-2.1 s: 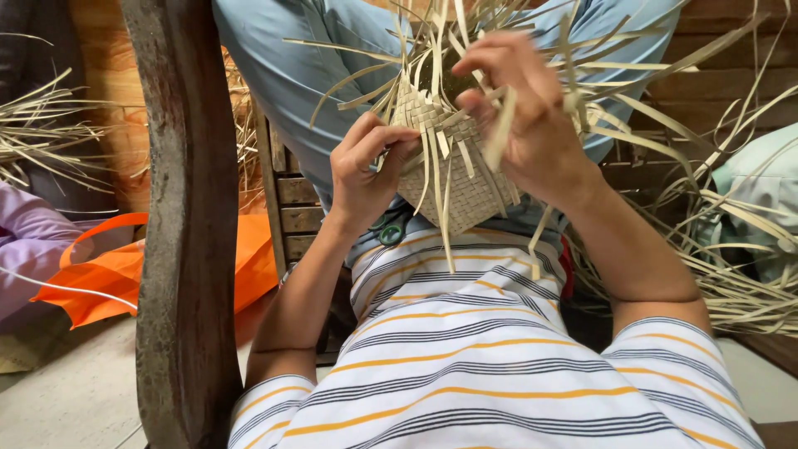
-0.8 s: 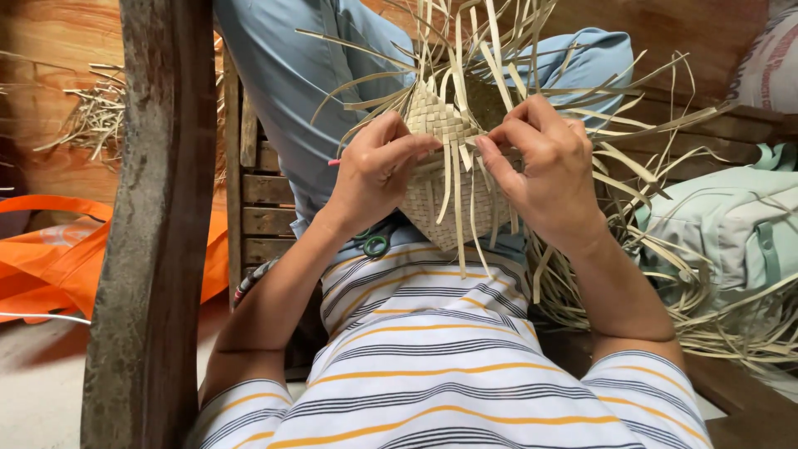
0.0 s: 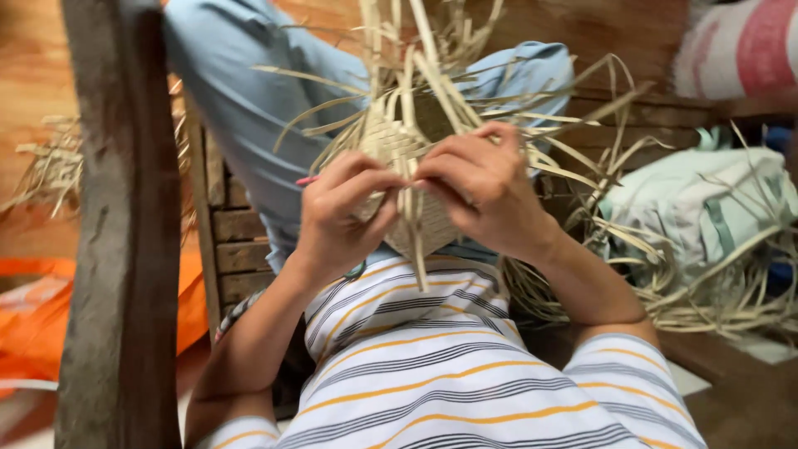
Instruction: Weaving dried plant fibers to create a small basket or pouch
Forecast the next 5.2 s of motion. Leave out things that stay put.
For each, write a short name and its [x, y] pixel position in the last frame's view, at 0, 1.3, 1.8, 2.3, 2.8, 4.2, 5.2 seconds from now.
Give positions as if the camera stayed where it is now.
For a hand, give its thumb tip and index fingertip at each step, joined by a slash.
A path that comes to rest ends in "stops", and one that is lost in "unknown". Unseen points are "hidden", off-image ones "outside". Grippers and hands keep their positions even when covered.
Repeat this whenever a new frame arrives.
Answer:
partly woven straw basket: [409, 175] [403, 184] [407, 184] [406, 192] [398, 185] [390, 157] [460, 178]
thin pink-handled weaving tool: [305, 181] [285, 182] [279, 197] [276, 197] [272, 197] hidden [352, 198]
left hand: [397, 186]/[407, 186] [353, 166]/[370, 159] [352, 181]/[375, 165] [374, 178]/[389, 173] [359, 169]/[369, 167] [334, 129]/[344, 121] [433, 189]/[455, 185]
right hand: [417, 179]/[416, 177] [422, 139]/[431, 146] [415, 152]/[422, 152] [420, 163]/[422, 159] [406, 162]/[406, 158] [427, 160]/[433, 160] [503, 180]/[507, 185]

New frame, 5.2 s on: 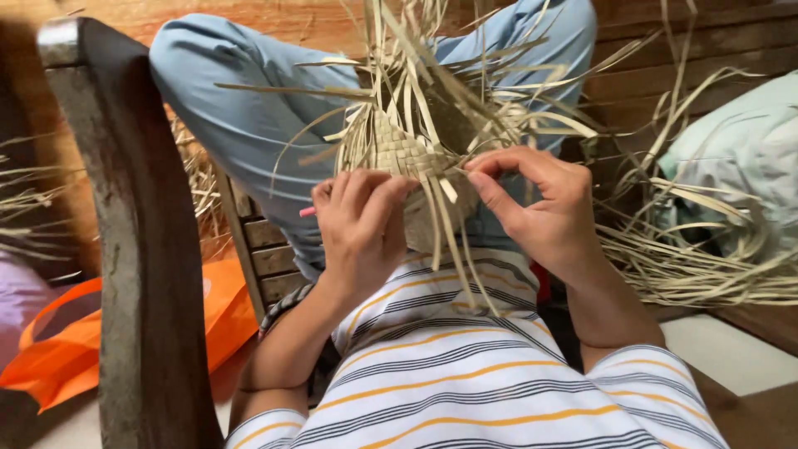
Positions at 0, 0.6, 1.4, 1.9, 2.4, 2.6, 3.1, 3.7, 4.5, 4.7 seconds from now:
partly woven straw basket: [421, 175] [421, 177] [399, 174] [403, 175] [398, 178] [398, 177] [392, 186] [404, 189] stops
thin pink-handled weaving tool: [308, 212] [322, 201] [283, 214] [285, 150] hidden hidden hidden hidden hidden hidden
left hand: [396, 190]/[416, 183] [394, 181]/[420, 171] [364, 201]/[402, 184] [394, 145]/[409, 121] [388, 151]/[405, 135] [392, 147]/[410, 138] [382, 156]/[394, 154] [389, 157]/[401, 147] [405, 167]/[419, 142] [407, 167]/[421, 145]
right hand: [470, 171]/[474, 177] [454, 163]/[457, 171] [424, 173]/[428, 172] [417, 138]/[421, 136] [431, 151]/[421, 149] [428, 154]/[419, 154] [414, 157]/[409, 159] [409, 165]/[418, 165] [424, 164]/[426, 168] [424, 163]/[430, 170]

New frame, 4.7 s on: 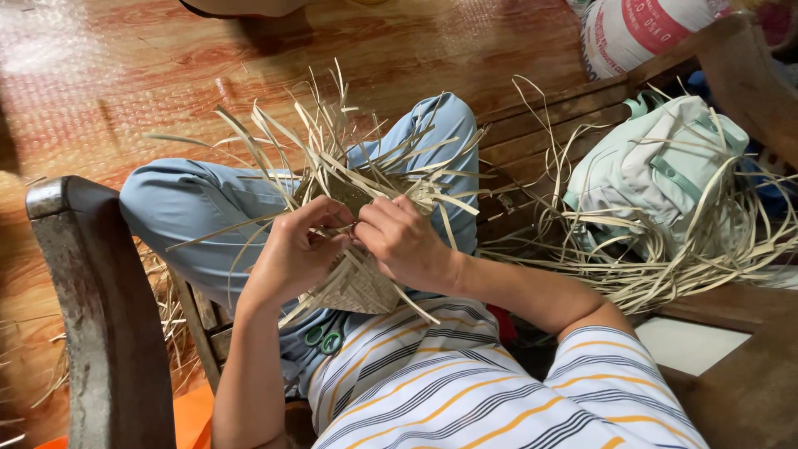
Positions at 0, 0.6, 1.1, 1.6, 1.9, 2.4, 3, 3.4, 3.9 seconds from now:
partly woven straw basket: [349, 252] [354, 250] [355, 253] [334, 263] [332, 267] [325, 264] [334, 261] [339, 258] [353, 249]
thin pink-handled weaving tool: hidden hidden hidden hidden hidden hidden [262, 317] [258, 298] [251, 271]
left hand: [347, 238]/[353, 218] [344, 246]/[352, 223] [342, 248]/[353, 222] [326, 231]/[343, 218] [329, 235]/[333, 223] [315, 229]/[319, 197] [323, 275]/[323, 263] [341, 252]/[334, 251] [338, 250]/[341, 238]
right hand: [360, 232]/[366, 237] [354, 239]/[367, 239] [350, 244]/[362, 240] [351, 263]/[350, 240] [361, 264]/[340, 247] [311, 227]/[324, 223] [342, 251]/[323, 196] [342, 239]/[326, 198] [349, 233]/[336, 191]

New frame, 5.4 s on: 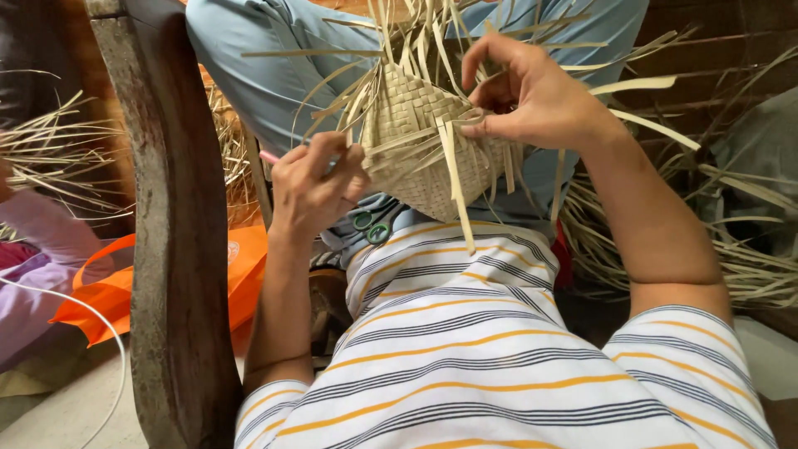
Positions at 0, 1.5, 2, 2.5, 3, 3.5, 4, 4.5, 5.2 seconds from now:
partly woven straw basket: [434, 145] [425, 147] [423, 145] [451, 158] [440, 145] [440, 145] [446, 141] [444, 145] [435, 145]
thin pink-handled weaving tool: [269, 157] hidden hidden [310, 171] [312, 161] [321, 179] [325, 188] [331, 198] [321, 190]
left hand: [360, 156]/[358, 150] [279, 169]/[276, 171] [370, 150]/[369, 154] [440, 164]/[428, 141] [414, 173]/[410, 168] [421, 168]/[414, 158] [411, 163]/[417, 148] [416, 167]/[439, 154] [414, 172]/[414, 165]
right hand: [464, 136]/[469, 92] [451, 137]/[441, 102] [420, 187]/[439, 178] [451, 150]/[466, 139] [440, 187]/[455, 171] [440, 161]/[457, 160] [454, 159]/[451, 153] [453, 170]/[457, 172] [452, 156]/[450, 155]

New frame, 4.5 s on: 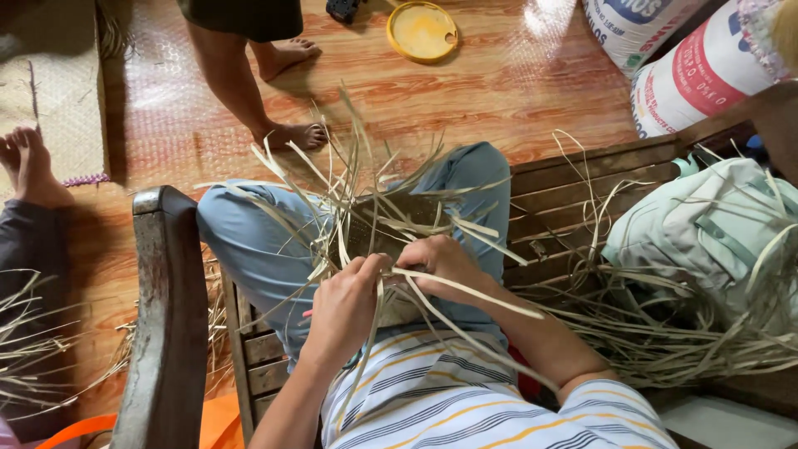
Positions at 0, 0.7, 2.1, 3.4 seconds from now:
left hand: [371, 280]/[387, 268] [371, 286]/[370, 281] [393, 286]/[397, 286] [380, 253]/[388, 247]
right hand: [399, 280]/[402, 280] [396, 269]/[394, 268] [391, 289]/[407, 288] [410, 240]/[414, 236]

